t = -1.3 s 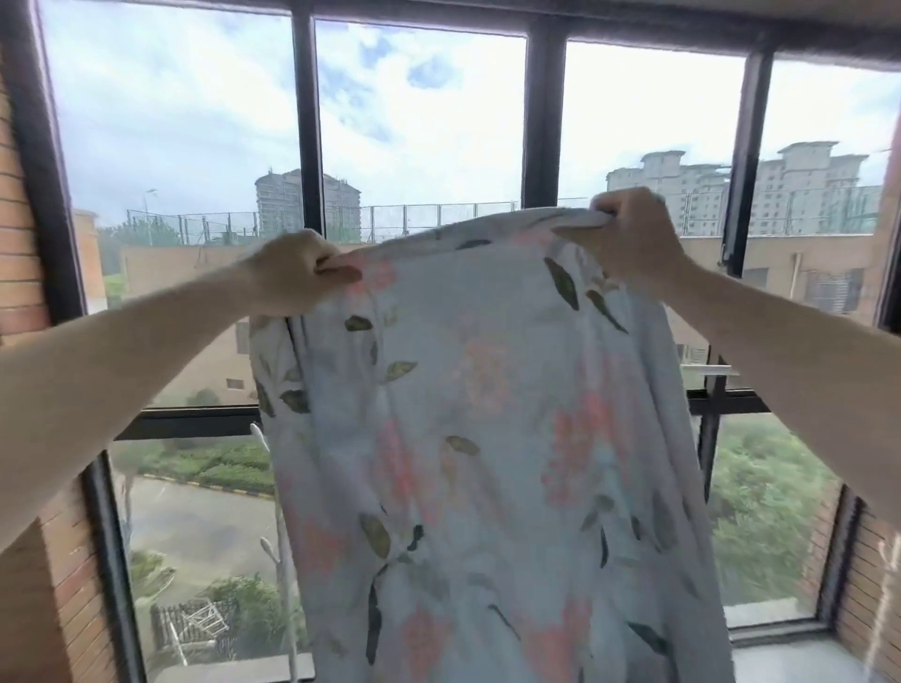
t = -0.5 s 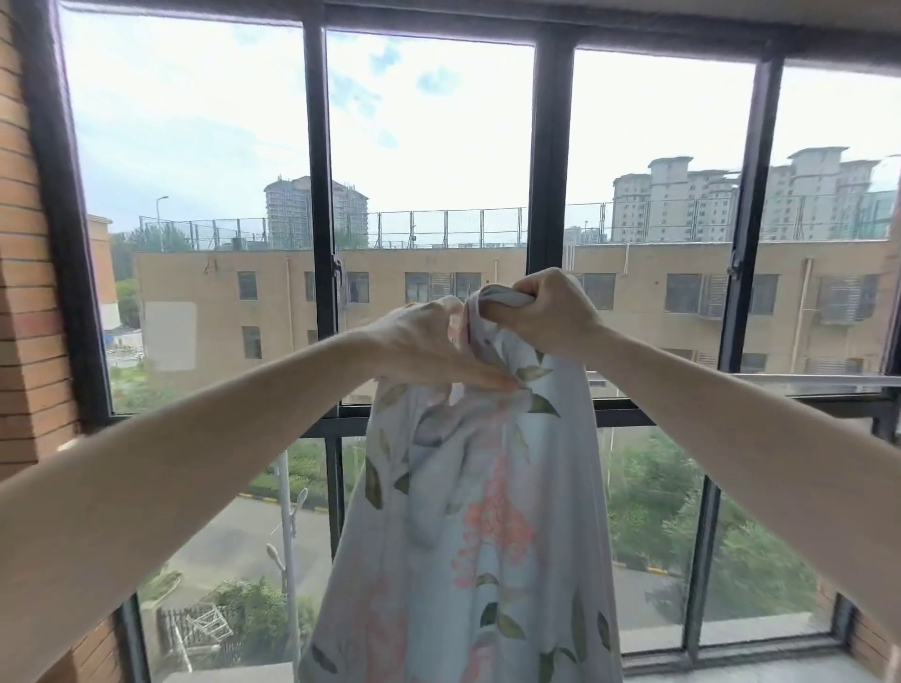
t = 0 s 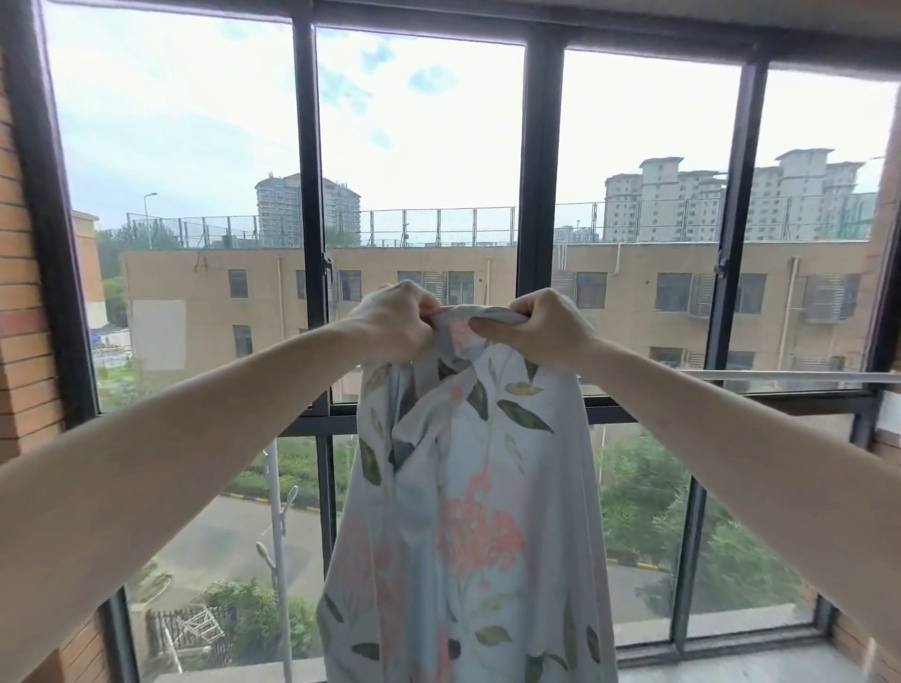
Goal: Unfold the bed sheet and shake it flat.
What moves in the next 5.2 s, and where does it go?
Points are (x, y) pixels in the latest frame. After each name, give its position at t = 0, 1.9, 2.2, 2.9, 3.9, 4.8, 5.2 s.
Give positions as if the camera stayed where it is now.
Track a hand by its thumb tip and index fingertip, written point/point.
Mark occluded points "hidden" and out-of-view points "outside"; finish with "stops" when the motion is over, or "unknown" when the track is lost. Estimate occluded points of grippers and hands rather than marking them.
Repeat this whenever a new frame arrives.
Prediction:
pale blue floral bed sheet: (472, 507) (459, 475) (465, 492) (469, 493) (501, 483) (470, 486) (471, 488)
right hand: (473, 320)/(513, 345) (585, 254)/(632, 279) (554, 259)/(601, 281) (526, 283)/(573, 307) (633, 271)/(660, 278) (586, 315)/(612, 327) (565, 311)/(603, 323)

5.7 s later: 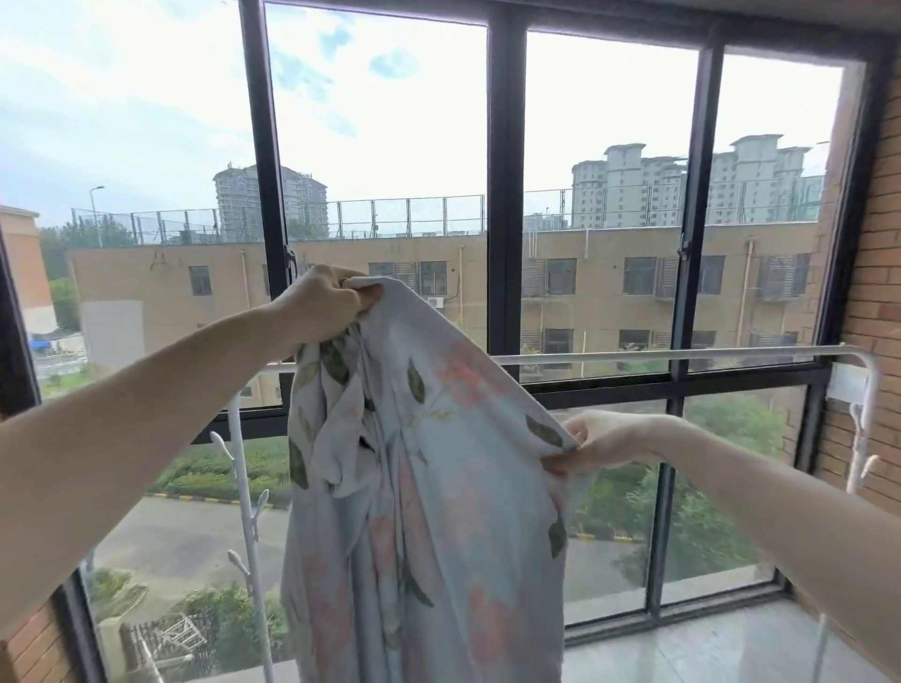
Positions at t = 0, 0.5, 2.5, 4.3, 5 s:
pale blue floral bed sheet: (422, 507) (462, 475) (452, 523) (467, 521) (453, 520)
left hand: (380, 288)/(390, 301) (358, 310)/(343, 320) (426, 394)/(369, 363) (370, 372)/(323, 364) (324, 325)/(302, 334)
right hand: (538, 464)/(543, 469) (623, 262)/(625, 302) (518, 289)/(568, 321) (591, 285)/(638, 310) (633, 385)/(636, 415)

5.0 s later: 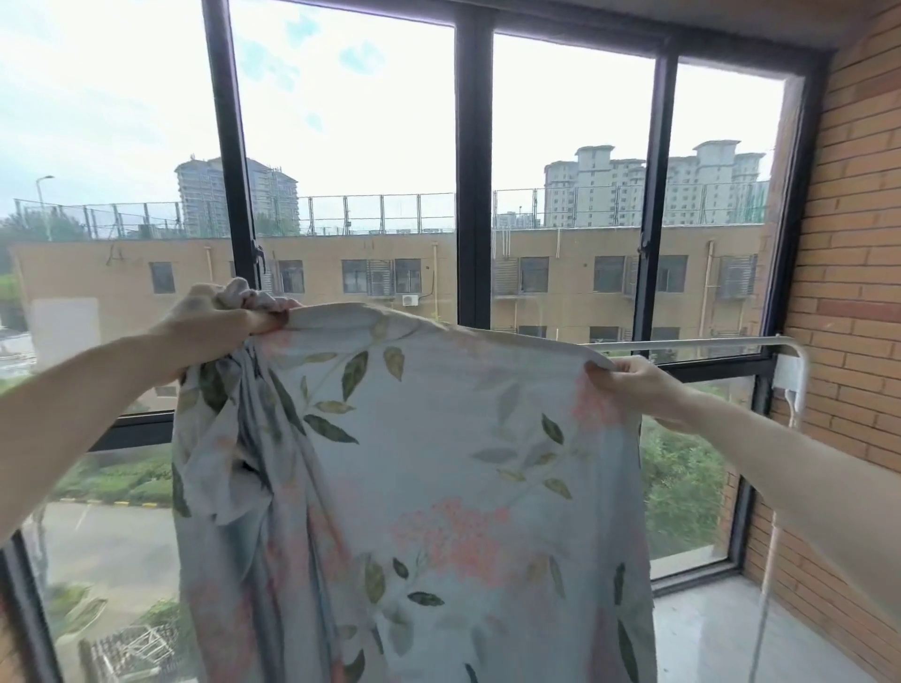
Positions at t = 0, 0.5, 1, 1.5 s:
left hand: (289, 316)/(267, 327) (280, 342)/(248, 329) (297, 369)/(252, 348) (278, 330)/(270, 314)
right hand: (582, 371)/(585, 399) (563, 253)/(564, 284) (550, 290)/(606, 303) (591, 389)/(613, 404)

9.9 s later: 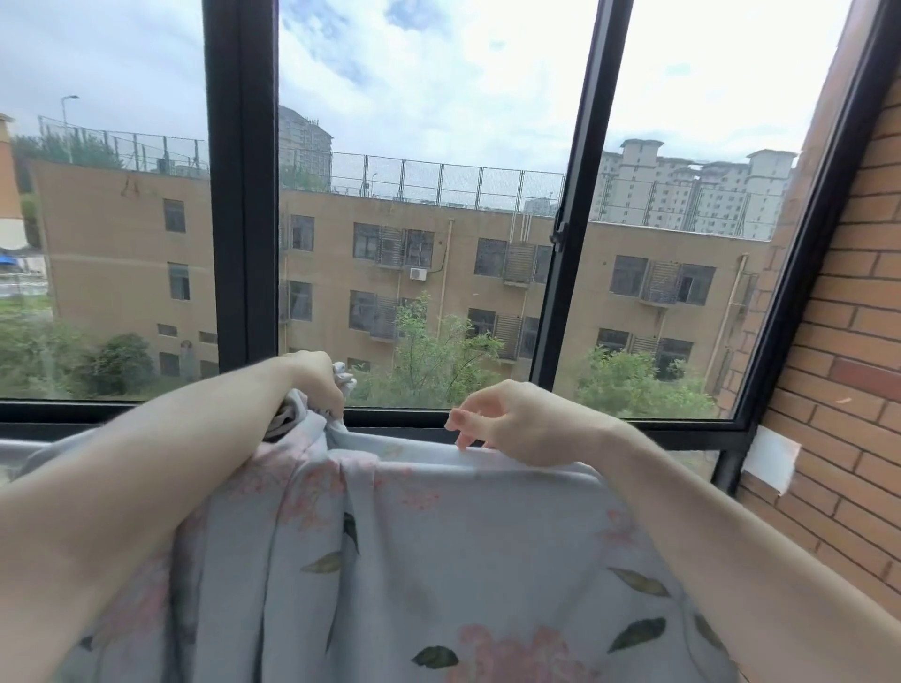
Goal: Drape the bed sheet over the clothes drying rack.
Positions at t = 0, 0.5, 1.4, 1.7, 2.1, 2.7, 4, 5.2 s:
pale blue floral bed sheet: (408, 563) (405, 583) (408, 647) (418, 625) (345, 568) (370, 574) (385, 662) (388, 627)
left hand: (338, 417)/(320, 404) (356, 432)/(308, 415) (188, 484)/(197, 454) (193, 396)/(164, 415) (169, 150)/(159, 163) (218, 425)/(191, 421) (421, 439)/(352, 507) (362, 451)/(346, 469)
right hand: (446, 411)/(455, 442) (399, 474)/(420, 507) (418, 480)/(474, 514) (435, 455)/(449, 498) (461, 418)/(461, 446) (451, 434)/(454, 458) (679, 460)/(655, 463) (488, 400)/(491, 425)

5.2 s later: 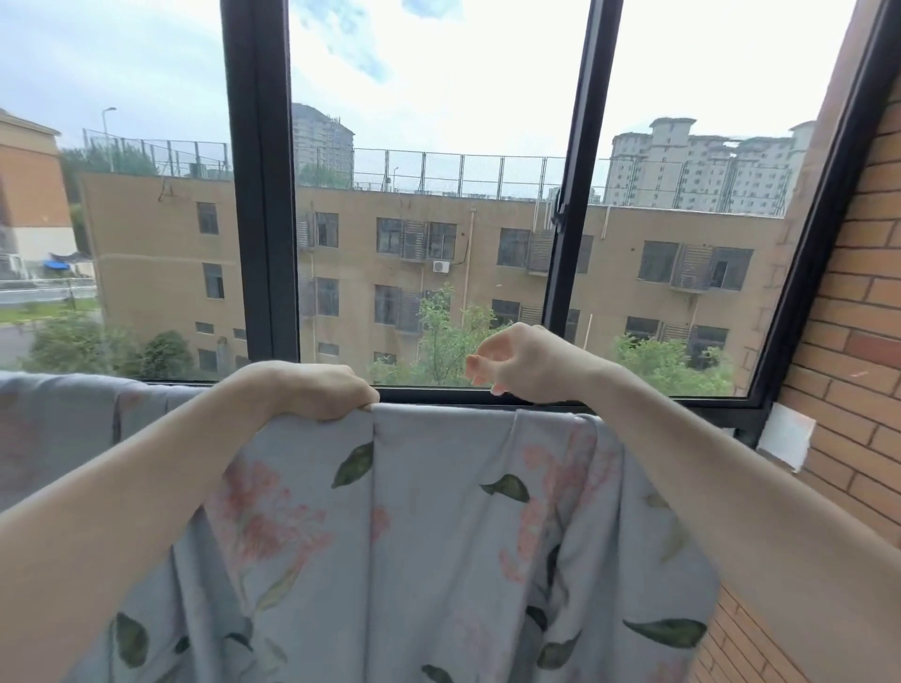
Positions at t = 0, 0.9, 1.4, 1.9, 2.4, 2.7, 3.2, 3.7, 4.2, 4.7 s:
pale blue floral bed sheet: (380, 542) (393, 556) (379, 537) (352, 527) (303, 544) (234, 543) (193, 545) (133, 564) (102, 524) (146, 528)
left hand: (360, 403)/(345, 415) (200, 394)/(212, 407) (180, 260)/(164, 284) (162, 321)/(154, 322) (181, 414)/(176, 416) (212, 372)/(219, 376) outside outside outside outside
right hand: (466, 357)/(471, 380) (394, 391)/(447, 438) (403, 387)/(453, 439) (432, 389)/(461, 432) (276, 373)/(285, 386) (153, 373)/(188, 431) (185, 369)/(229, 410) (185, 371)/(227, 409) (186, 370)/(237, 401) (193, 373)/(250, 394)

